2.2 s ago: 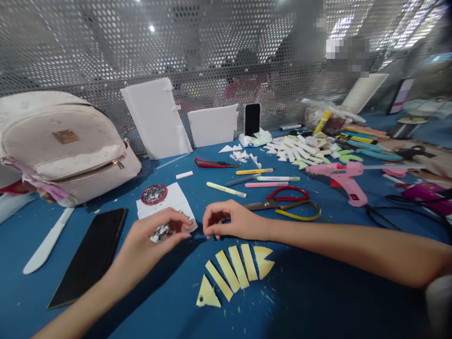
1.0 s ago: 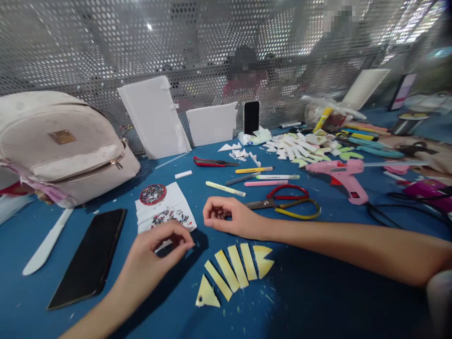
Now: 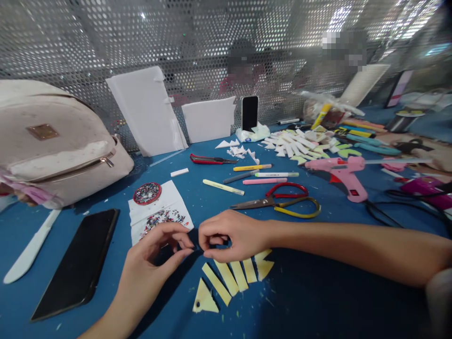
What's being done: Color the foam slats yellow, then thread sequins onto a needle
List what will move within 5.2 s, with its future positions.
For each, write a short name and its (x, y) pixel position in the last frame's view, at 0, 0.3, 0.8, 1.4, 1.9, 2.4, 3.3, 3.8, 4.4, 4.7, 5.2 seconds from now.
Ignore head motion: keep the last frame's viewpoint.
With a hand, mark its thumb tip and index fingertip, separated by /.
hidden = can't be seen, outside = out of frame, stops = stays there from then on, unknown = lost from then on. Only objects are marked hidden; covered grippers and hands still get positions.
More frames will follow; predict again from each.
left hand: (190, 244)/(185, 232) (189, 246)/(185, 234) (191, 247)/(187, 237) (190, 248)/(192, 251) (189, 247)/(192, 247) stops

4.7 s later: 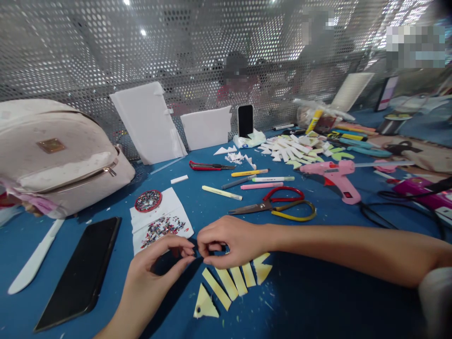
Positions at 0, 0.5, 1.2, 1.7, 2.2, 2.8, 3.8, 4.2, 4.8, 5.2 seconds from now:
thin sewing needle with thread: (198, 257) (199, 258) (199, 258) (199, 258) (204, 228) (204, 230) (200, 235) (201, 243) (202, 246) (203, 248)
left hand: (191, 254)/(191, 251) (190, 254)/(191, 252) (192, 253)/(193, 250) (191, 254)/(192, 252) (195, 252)/(204, 250) (202, 240)/(204, 246) (194, 244)/(195, 248) (193, 245)/(192, 242) (193, 248)/(193, 244) (194, 249)/(196, 239)
right hand: (208, 262)/(209, 261) (209, 262)/(209, 261) (209, 261)/(209, 261) (209, 262)/(209, 261) (202, 227)/(208, 227) (202, 231)/(210, 227) (200, 236)/(203, 235) (207, 245)/(210, 246) (210, 247)/(213, 247) (214, 245)/(216, 247)

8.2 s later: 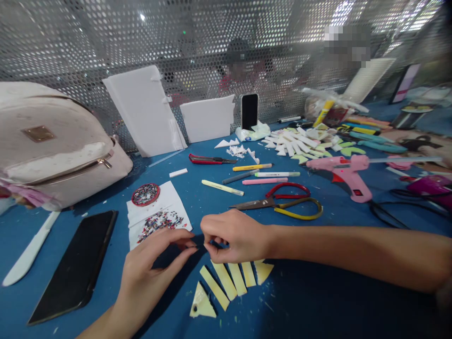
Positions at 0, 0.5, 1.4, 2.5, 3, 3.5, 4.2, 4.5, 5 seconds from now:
thin sewing needle with thread: (201, 245) (201, 245) (200, 245) (200, 248) (197, 238) (189, 220) hidden hidden hidden
left hand: (191, 245)/(192, 238) (191, 245)/(192, 237) (194, 246)/(193, 241) (196, 245)/(197, 244) (191, 239)/(195, 246) (180, 222)/(188, 224) (197, 267)/(207, 273) (201, 270)/(212, 279) (193, 257)/(202, 263)
right hand: (212, 244)/(214, 246) (212, 242)/(214, 244) (212, 243)/(214, 244) (208, 245)/(207, 247) (201, 240)/(197, 236) (200, 233)/(189, 215) (207, 198)/(219, 217) (216, 184)/(221, 203) (205, 250)/(235, 241)

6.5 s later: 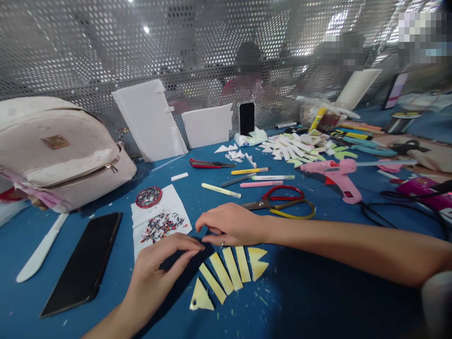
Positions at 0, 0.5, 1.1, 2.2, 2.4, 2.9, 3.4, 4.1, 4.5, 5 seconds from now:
left hand: (194, 248)/(201, 252) (194, 250)/(201, 254) (199, 259)/(208, 266) (199, 269)/(209, 271) (199, 266)/(208, 269) (205, 304)/(220, 301) (205, 288)/(217, 286) (199, 266)/(210, 266) (180, 238)/(187, 229) (159, 216)/(159, 219)
right hand: (204, 244)/(199, 233) (209, 229)/(200, 230) (208, 227)/(201, 230) (208, 232)/(198, 230) (207, 233)/(198, 229) (206, 229)/(198, 224) (206, 218)/(201, 216) (206, 254)/(204, 250) (203, 241)/(204, 240) (202, 233)/(203, 233)

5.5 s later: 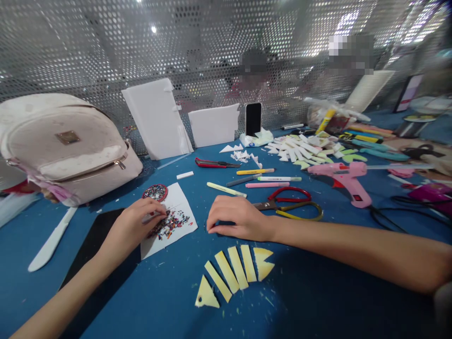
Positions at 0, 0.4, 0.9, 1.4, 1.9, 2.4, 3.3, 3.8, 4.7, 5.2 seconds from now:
left hand: (166, 215)/(166, 217) (165, 212)/(165, 216) (174, 213)/(173, 219) (179, 221)/(179, 219) (165, 207)/(199, 209) (167, 214)/(205, 208) (171, 214)/(206, 209) (173, 215)/(206, 210) (166, 212)/(200, 205) (162, 214)/(199, 204)

